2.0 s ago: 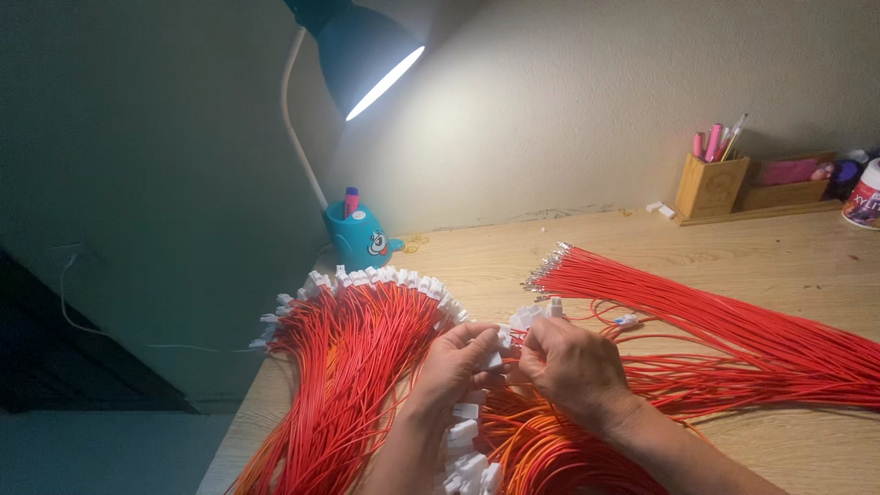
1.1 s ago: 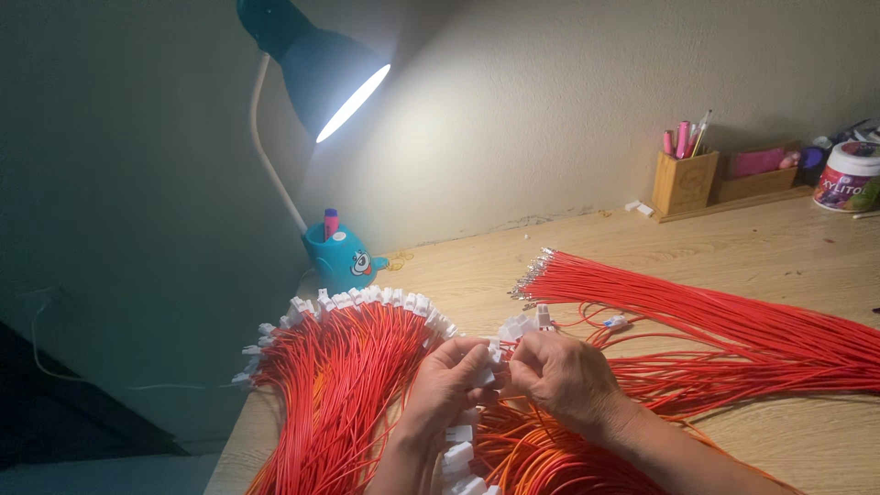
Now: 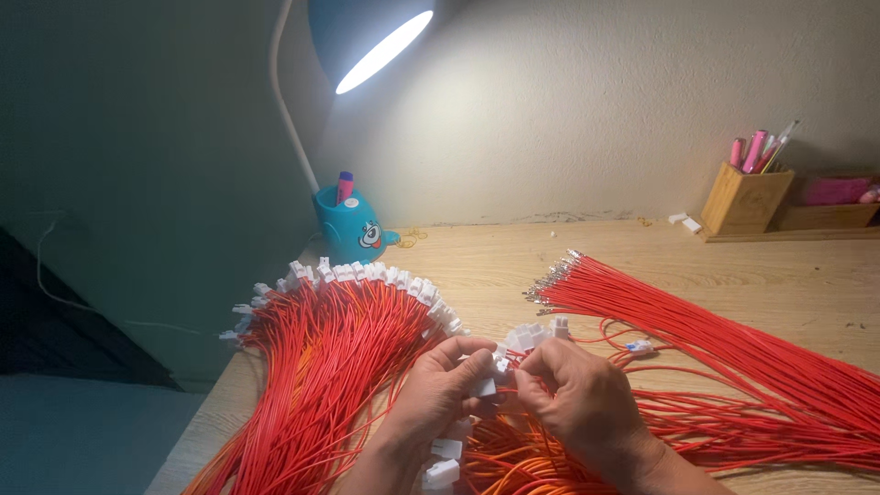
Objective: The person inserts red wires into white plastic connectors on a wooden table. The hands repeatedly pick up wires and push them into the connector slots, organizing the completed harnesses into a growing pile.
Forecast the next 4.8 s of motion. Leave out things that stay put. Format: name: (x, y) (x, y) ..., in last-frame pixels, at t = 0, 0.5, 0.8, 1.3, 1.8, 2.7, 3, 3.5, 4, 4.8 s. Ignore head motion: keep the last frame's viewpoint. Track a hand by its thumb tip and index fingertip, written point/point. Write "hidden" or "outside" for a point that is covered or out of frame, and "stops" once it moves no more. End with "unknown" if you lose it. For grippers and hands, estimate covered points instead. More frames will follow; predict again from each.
white plastic connector: (484, 388) (484, 388) (484, 388) (484, 388) (484, 388) (484, 388) (484, 388) (484, 388) (484, 388) (465, 397)
left hand: (488, 352)/(492, 350) (487, 354)/(493, 354) (488, 351)/(491, 353) (491, 354)/(491, 355) (491, 359)/(493, 359) (490, 362)/(499, 356) (492, 363)/(501, 359) (500, 363)/(496, 370) (505, 367)/(499, 367) (489, 350)/(482, 351)
right hand: (524, 375)/(532, 387) (536, 377)/(545, 386) (531, 382)/(542, 391) (527, 384)/(537, 391) (531, 384)/(533, 391) (529, 381)/(538, 389) (529, 379)/(538, 389) (526, 382)/(534, 392) (523, 383)/(524, 387) (507, 405)/(513, 388)

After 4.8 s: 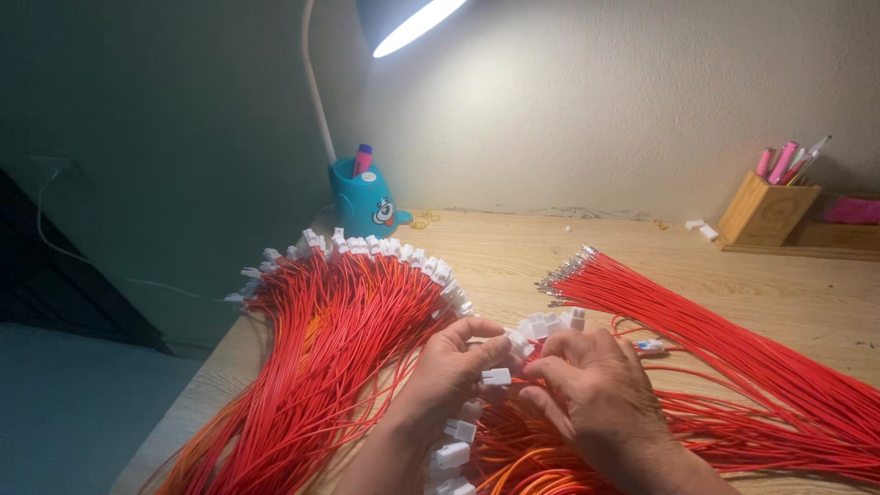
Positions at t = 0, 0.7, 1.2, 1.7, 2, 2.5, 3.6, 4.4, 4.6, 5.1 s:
white plastic connector: (496, 377) (518, 352) (506, 350) (510, 362) (513, 361) (514, 354) (514, 355) (518, 353) (521, 354) (528, 359)
red wire with metal terminal: hidden (602, 290) (618, 278) (576, 354) (541, 370) (546, 372) (542, 376) (546, 373) (542, 374) (537, 375)
left hand: (509, 337)/(500, 337) (507, 349)/(514, 349) (510, 345)/(519, 346) (512, 352)/(520, 352) (513, 352)/(519, 352) (510, 351)/(516, 350) (509, 353)/(518, 351) (508, 353)/(520, 350) (508, 355)/(520, 353) (513, 363)/(527, 359)
right hand: (522, 393)/(529, 376) (602, 288)/(602, 294) (624, 273)/(623, 292) (588, 370)/(575, 360) (553, 380)/(549, 373) (554, 374)/(560, 385) (551, 376)/(560, 398) (554, 372)/(569, 397) (551, 373)/(563, 398) (546, 379)/(556, 399)

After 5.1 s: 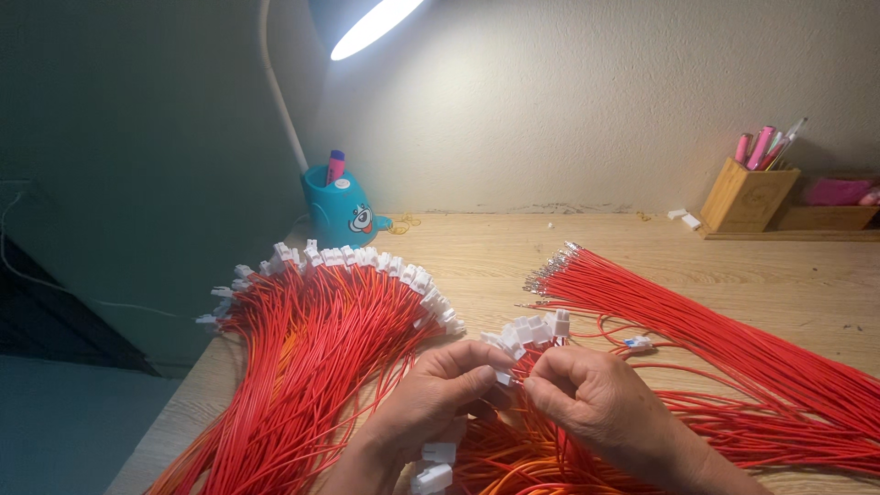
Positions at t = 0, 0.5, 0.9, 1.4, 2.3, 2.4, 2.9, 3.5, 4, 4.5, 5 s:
white plastic connector: (502, 377) (504, 369) (504, 372) (505, 371) (505, 368) (507, 371) (503, 356) hidden hidden hidden hidden
white plastic connector: hidden hidden hidden hidden hidden hidden hidden (464, 399) (483, 391) (477, 369) (478, 361)
left hand: (494, 372)/(509, 367) (498, 369)/(506, 350) (504, 373)/(507, 360) (503, 372)/(506, 359) (504, 371)/(504, 356) (510, 374)/(508, 362) (502, 360)/(498, 348) (469, 346)/(475, 355) (463, 339)/(482, 385) (487, 381)/(483, 368) (479, 367)/(484, 351)
right hand: (531, 386)/(541, 407) (533, 379)/(540, 391) (532, 380)/(540, 391) (535, 379)/(548, 395) (529, 379)/(537, 391) (520, 380)/(529, 391) (505, 405)/(497, 412) (493, 411)/(505, 409) (513, 392)/(511, 402) (508, 389)/(509, 401) (650, 279)/(648, 282)

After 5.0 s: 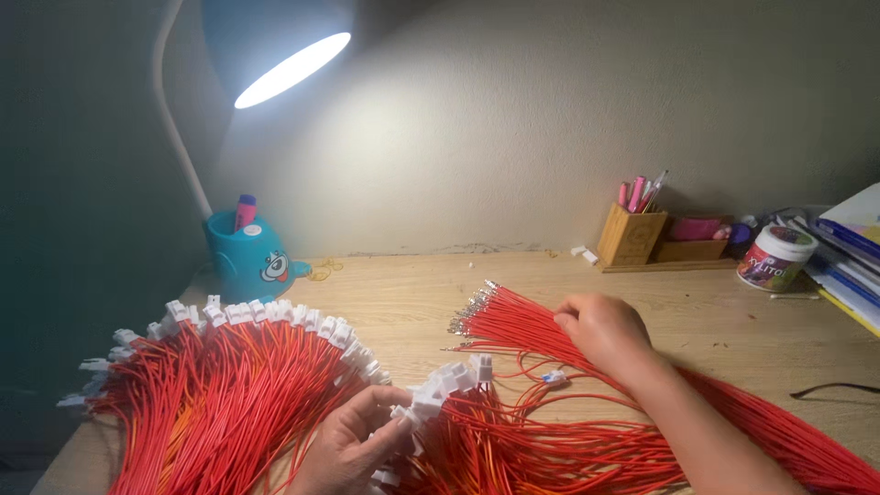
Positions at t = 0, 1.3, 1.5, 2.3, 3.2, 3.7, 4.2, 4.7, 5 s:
red wire with metal terminal: (555, 316) (441, 439) (443, 442) (448, 440) (438, 437) (432, 434) stops
left hand: (405, 423)/(410, 404) (403, 434)/(411, 424) stops
right hand: (560, 316)/(559, 318) (452, 446)/(459, 456) (452, 448)/(460, 462) (461, 448)/(469, 462) (452, 443)/(459, 457) (442, 436)/(451, 446) (433, 436)/(444, 444) (437, 439)/(450, 449) (440, 436)/(451, 450)

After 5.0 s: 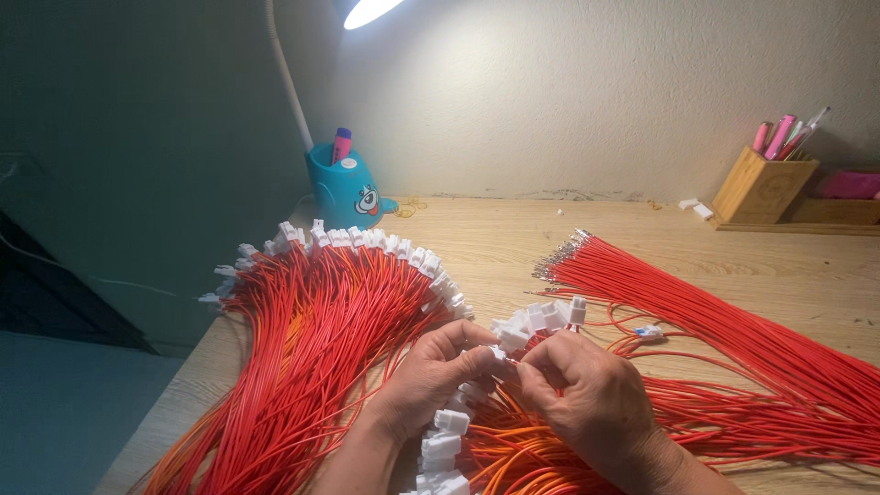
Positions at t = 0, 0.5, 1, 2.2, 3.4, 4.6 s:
red wire with metal terminal: hidden hidden hidden hidden (624, 320) (523, 366)
left hand: (494, 353)/(494, 350) (496, 355)/(494, 352) (498, 357)/(495, 352) (489, 354)/(489, 331) (493, 356)/(505, 343) (490, 340)/(489, 354)
right hand: (527, 368)/(537, 382) (518, 367)/(533, 379) (520, 369)/(531, 378) (503, 380)/(506, 370) (644, 332)/(630, 321) (532, 371)/(532, 379)

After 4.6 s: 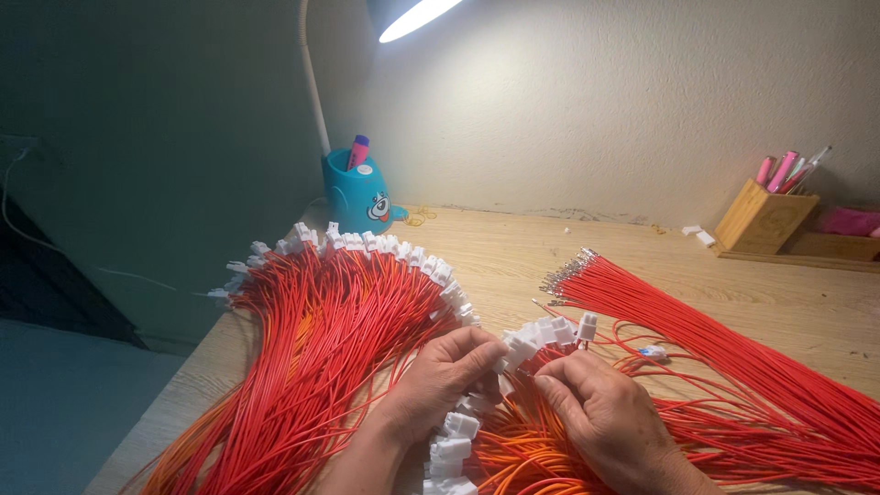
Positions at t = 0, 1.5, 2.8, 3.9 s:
white plastic connector: (502, 362) (506, 367) (520, 367) (510, 371)
left hand: (502, 348)/(500, 362) (502, 366)/(503, 360) (511, 369)/(513, 359) (506, 372)/(501, 365)
right hand: (541, 381)/(540, 390) (539, 387)/(543, 396) (547, 411)/(559, 422) (547, 382)/(554, 398)

